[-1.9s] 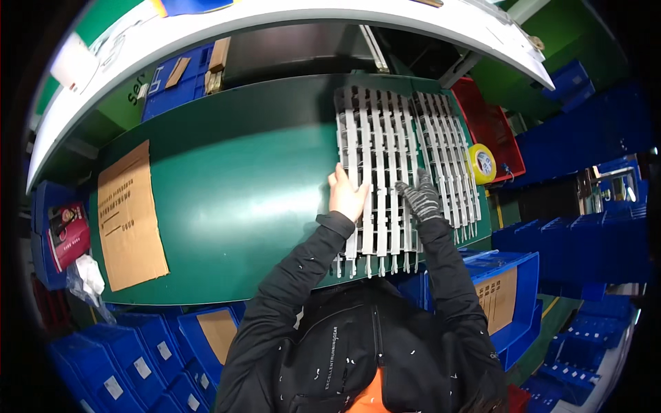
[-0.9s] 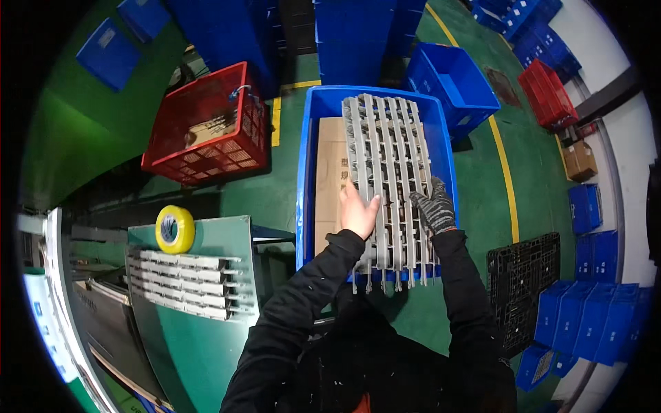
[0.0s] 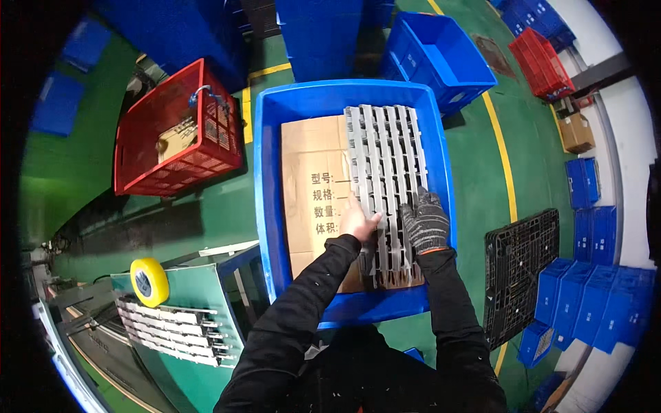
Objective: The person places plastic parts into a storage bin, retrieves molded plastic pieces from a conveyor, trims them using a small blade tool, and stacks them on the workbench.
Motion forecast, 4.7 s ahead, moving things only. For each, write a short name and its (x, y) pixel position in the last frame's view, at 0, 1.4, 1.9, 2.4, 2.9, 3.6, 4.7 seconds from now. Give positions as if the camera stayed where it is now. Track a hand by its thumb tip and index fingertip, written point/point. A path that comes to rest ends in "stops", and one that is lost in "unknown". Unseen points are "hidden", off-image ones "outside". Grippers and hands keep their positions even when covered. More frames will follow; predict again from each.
wide bundle of grey plastic strips: (387, 191) (511, 251) stops
narrower bundle of grey plastic strips: (174, 332) (296, 199) (338, 211) (373, 199) (402, 145) (488, 234) (488, 234)
left hand: (376, 211)/(347, 191) (297, 235)/(258, 225) (338, 262)/(296, 249) (370, 253)/(332, 237) (406, 151)/(379, 134) (399, 183)/(393, 171) (249, 397)/(249, 392)
right hand: (405, 206)/(426, 189) (319, 211)/(349, 187) (365, 239)/(389, 216) (398, 230)/(421, 210) (421, 154)/(437, 155) (435, 149)/(438, 151) (308, 370)/(303, 365)

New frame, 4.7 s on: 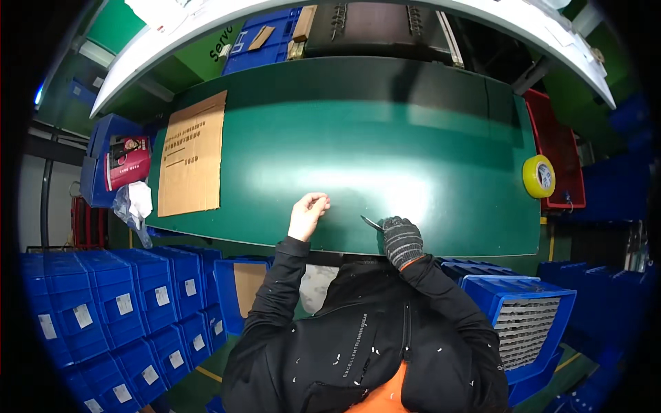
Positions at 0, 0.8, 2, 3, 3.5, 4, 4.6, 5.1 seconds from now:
small blade tool: (374, 224) (452, 199) (467, 193) (416, 182) (414, 178) (407, 199) (406, 213) (389, 223)
grey finned plastic strip: hidden hidden (389, 115) (348, 188) (357, 234) (362, 231) stops
grey finned plastic strip: hidden hidden (419, 125) (371, 172) stops
left hand: (322, 198)/(324, 196) (362, 28)/(357, 21) (390, 202)/(393, 193) (324, 227)/(320, 221) (360, 235)/(374, 226) stops
right hand: (388, 234)/(388, 227) (459, 200)/(463, 187) (468, 201)/(469, 191) (401, 193)/(394, 193) (392, 191)/(391, 197) (415, 209)/(414, 210) (417, 222)/(412, 220) (397, 232)/(401, 228)

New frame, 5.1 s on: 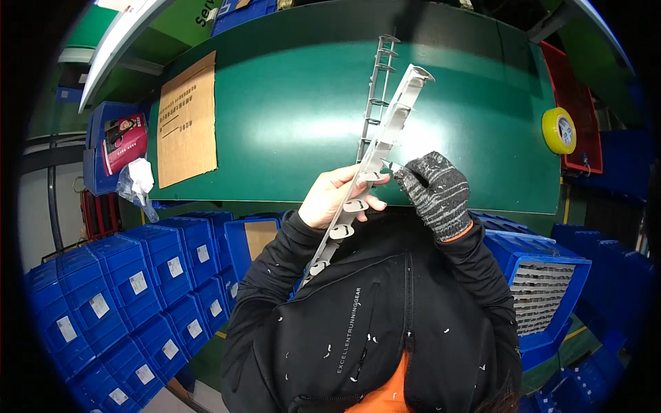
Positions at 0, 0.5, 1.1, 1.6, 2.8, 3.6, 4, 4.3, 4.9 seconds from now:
small blade tool: (395, 167) (420, 154) (405, 170) (508, 115) (446, 160) (412, 160) (431, 137) (430, 142) (462, 122)
grey finned plastic strip: (367, 173) (360, 179) (364, 179) (419, 159) (398, 156) (400, 145) (410, 137) (418, 130) (444, 113)
left hand: (364, 178)/(377, 168) (359, 182)/(377, 176) (365, 183)/(380, 176) (358, 194)/(373, 178) (360, 185)/(367, 191) (379, 186)/(373, 181) (387, 182)/(385, 167) (393, 142)/(409, 122) (360, 166)/(370, 160)
right hand: (404, 177)/(409, 172) (426, 164)/(429, 164) (412, 179)/(416, 177) (499, 114)/(466, 111) (446, 162)/(437, 180) (419, 168)/(417, 171) (413, 155)/(416, 158) (408, 161)/(411, 166) (442, 135)/(437, 139)

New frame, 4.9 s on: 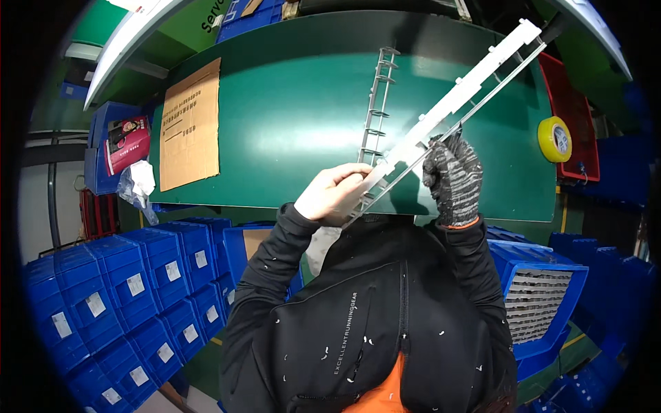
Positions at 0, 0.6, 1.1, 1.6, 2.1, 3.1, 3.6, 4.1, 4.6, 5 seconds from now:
small blade tool: (456, 134) (392, 162) (423, 144) (456, 126) (367, 147) hidden hidden (421, 144) (379, 174) (396, 178)
grey finned plastic strip: (439, 126) (415, 108) (430, 97) (448, 124) (366, 112) (323, 114) (347, 112) stops
grey finned plastic strip: (376, 124) (376, 124) (376, 124) (376, 124) (376, 124) (374, 123) (378, 105) (233, 151) (338, 205) (336, 215)
left hand: (358, 176)/(368, 170) (370, 161)/(377, 169) (379, 152)/(376, 158) (397, 177)/(403, 153) (325, 130)/(356, 137) (302, 140)/(326, 140) (298, 100)/(301, 95) (176, 57)/(200, 56) (371, 153)/(377, 158) (375, 159)/(383, 169)
right hand: (437, 146)/(432, 150) (398, 176)/(399, 168) (429, 182)/(417, 209) (445, 133)/(437, 137) (378, 154)/(380, 152) (347, 147)/(366, 134) (405, 158)/(409, 148) (413, 163)/(403, 164) (383, 186)/(386, 185) (402, 180)/(408, 176)

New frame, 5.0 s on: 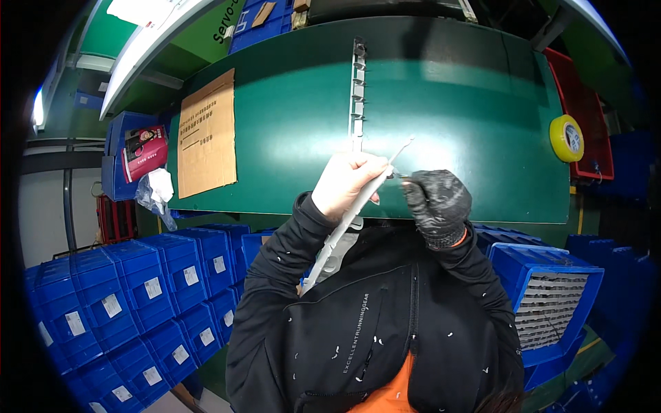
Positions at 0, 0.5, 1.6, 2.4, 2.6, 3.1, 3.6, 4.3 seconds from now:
small blade tool: (403, 180) (436, 151) hidden (421, 156) (432, 159) (421, 140) (444, 132) hidden
grey finned plastic strip: (349, 217) (269, 186) (382, 184) (368, 181) (369, 174) (380, 170) (381, 175) (428, 117)
left hand: (383, 162)/(391, 172) (243, 121)/(264, 135) (386, 154)/(407, 183) (368, 144)/(391, 159) (369, 138)/(381, 161) (391, 152)/(388, 156) (392, 150)/(392, 163) (373, 168)/(374, 186)
right hand: (409, 181)/(414, 178) (424, 162)/(418, 169) (417, 142)/(410, 139) (428, 167)/(431, 170) (436, 168)/(431, 171) (429, 149)/(431, 148) (440, 145)/(432, 147) (476, 140)/(467, 134)

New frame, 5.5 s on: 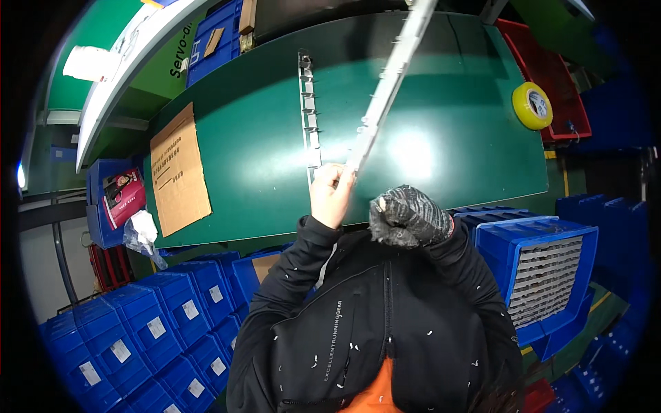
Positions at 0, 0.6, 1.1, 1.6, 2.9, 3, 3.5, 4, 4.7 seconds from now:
grey finned plastic strip: (311, 129) (311, 129) (280, 136) (174, 167) (350, 170) (351, 170) (353, 165) (356, 137) (373, 115)
grey finned plastic strip: (382, 103) (419, 122) (435, 126) (289, 211) (370, 166) (371, 166) (373, 162) (366, 134) (382, 114)
left hand: (351, 175)/(350, 180) (368, 170)/(360, 146) (286, 173)/(287, 173) (224, 223)/(209, 212) (344, 189)/(349, 174) (344, 188)/(350, 174) (344, 183)/(351, 170) (364, 175)/(365, 170) (380, 114)/(369, 111)
right hand: (378, 217)/(370, 225) (438, 152)/(443, 142) (441, 147)/(444, 142) (317, 205)/(316, 201) (382, 193)/(378, 191) (381, 193)/(378, 191) (385, 186)/(381, 183) (374, 177)/(385, 160) (482, 137)/(483, 127)

